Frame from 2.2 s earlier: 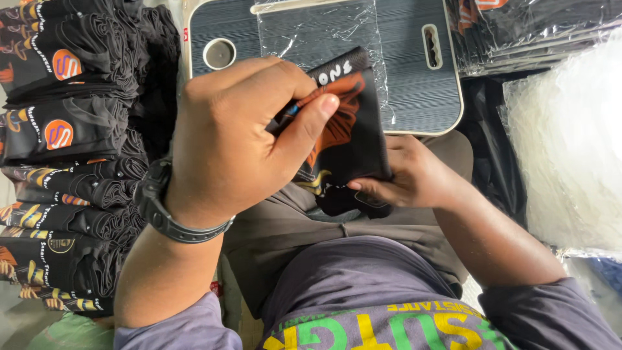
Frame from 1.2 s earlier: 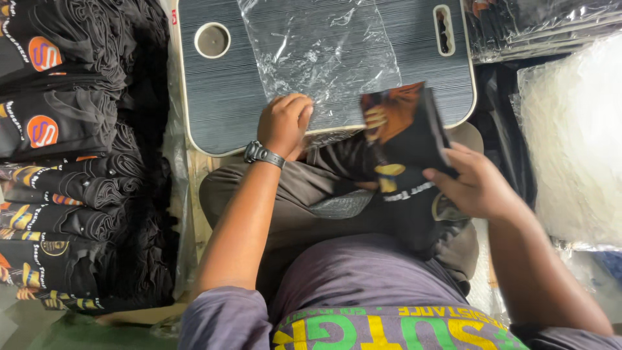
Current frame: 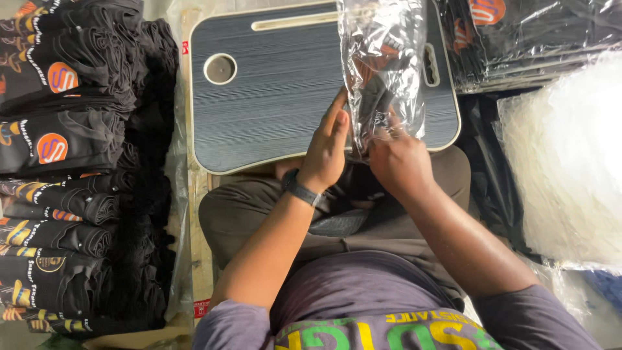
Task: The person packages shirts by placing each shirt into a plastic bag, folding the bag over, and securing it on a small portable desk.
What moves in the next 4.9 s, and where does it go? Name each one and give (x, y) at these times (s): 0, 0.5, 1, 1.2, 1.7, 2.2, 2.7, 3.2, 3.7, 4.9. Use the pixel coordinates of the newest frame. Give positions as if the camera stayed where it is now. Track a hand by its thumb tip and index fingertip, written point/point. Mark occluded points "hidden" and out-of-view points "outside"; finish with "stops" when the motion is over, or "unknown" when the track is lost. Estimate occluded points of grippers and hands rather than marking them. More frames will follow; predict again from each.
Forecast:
black printed T-shirt: (381, 107) (434, 118) (350, 101) (339, 99) (328, 107) (340, 105) (338, 92) (333, 99) (333, 88) (330, 83)
clear plastic bag: (383, 73) (453, 104) (362, 86) (352, 81) (344, 90) (340, 90) (333, 68) (329, 87) (331, 78) (317, 69)
left hand: (341, 115)/(344, 84) (385, 205)/(382, 102) (315, 141)/(316, 129) (300, 116)/(304, 111) (315, 101)/(305, 113) (306, 108)/(304, 118) (293, 63)/(293, 75) (284, 149)/(275, 137) (294, 162)/(296, 167) (301, 162)/(303, 169)
right hand: (373, 145)/(380, 141) (403, 158)/(414, 130) (343, 91)/(341, 85) (324, 113)/(324, 96) (329, 120)/(321, 112) (366, 101)/(373, 98) (349, 124)/(338, 96) (321, 174)/(314, 127) (330, 157)/(324, 125) (311, 79)/(322, 44)

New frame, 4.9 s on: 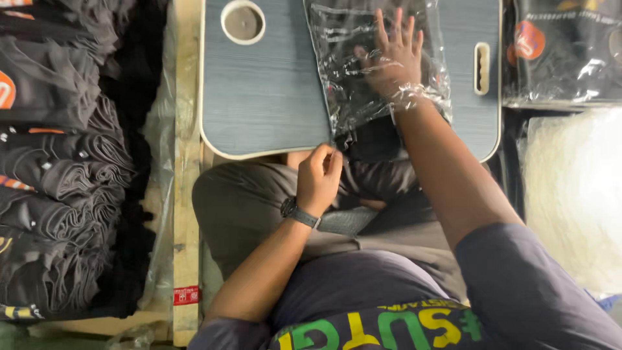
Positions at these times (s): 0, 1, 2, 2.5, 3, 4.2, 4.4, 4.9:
black printed T-shirt: (377, 68) (374, 48) (381, 57) (375, 63) (378, 59) stops
clear plastic bag: (377, 51) (373, 51) (381, 57) (375, 63) (378, 59) stops
left hand: (337, 159)/(337, 167) (325, 157)/(329, 162) (332, 155)/(342, 135) (326, 132)/(323, 136) (322, 124)/(319, 125) (326, 121)/(328, 120) (325, 124)/(326, 122) (326, 131)/(326, 119)
right hand: (358, 58)/(379, 18) (342, 114)/(355, 66) (432, 160)/(435, 133) (443, 134)/(441, 132) (443, 122)/(445, 122) (438, 123)/(449, 129) (440, 120)/(453, 125) (334, 160)/(337, 126)

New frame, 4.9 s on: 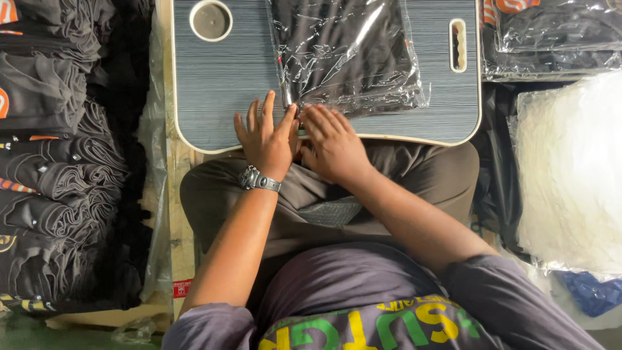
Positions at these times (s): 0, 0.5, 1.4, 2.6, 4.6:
black printed T-shirt: (345, 44) (345, 45) (348, 38) (348, 38) (588, 22)
clear plastic bag: (347, 44) (345, 45) (348, 38) (348, 38) (588, 25)
left hand: (294, 119)/(294, 108) (294, 119)/(294, 106) outside outside unknown
right hand: (306, 148)/(305, 114) (375, 136)/(390, 97) outside outside (575, 57)/(600, 50)

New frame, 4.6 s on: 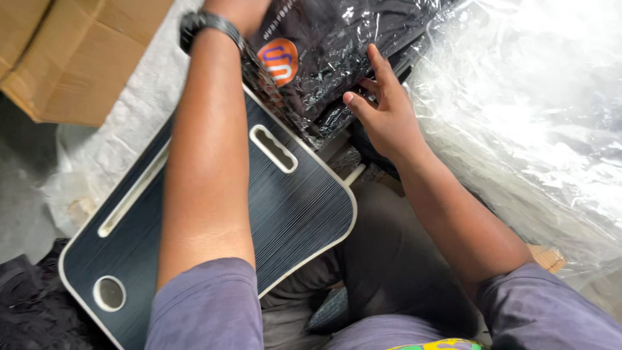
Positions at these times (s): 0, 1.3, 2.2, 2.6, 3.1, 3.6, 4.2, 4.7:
black printed T-shirt: (335, 39) (282, 74) stops
clear plastic bag: (338, 41) (282, 74) stops
clear plastic bag: hidden (599, 138) (266, 208) (199, 257) (192, 231) (159, 259) (180, 240) (171, 251)
right hand: (349, 92)/(374, 47) (530, 140)/(499, 125) (279, 290)/(254, 289) (233, 332)/(206, 309) (251, 282)/(238, 247) (238, 288)/(218, 268) (258, 254)/(263, 250) (283, 295)/(284, 289)

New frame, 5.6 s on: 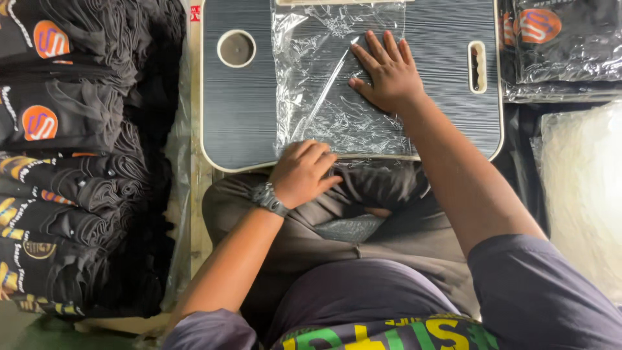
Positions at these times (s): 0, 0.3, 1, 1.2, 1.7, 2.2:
left hand: (338, 171)/(334, 154) (303, 177)/(310, 170) (326, 85)/(311, 51) (329, 88)/(311, 52) (337, 41)/(325, 9) (339, 27)/outside
right hand: (350, 79)/(356, 42) (350, 80)/(356, 43) (358, 79)/(365, 35) (360, 79)/(366, 36) (359, 47)/(367, 8) (338, 12)/outside

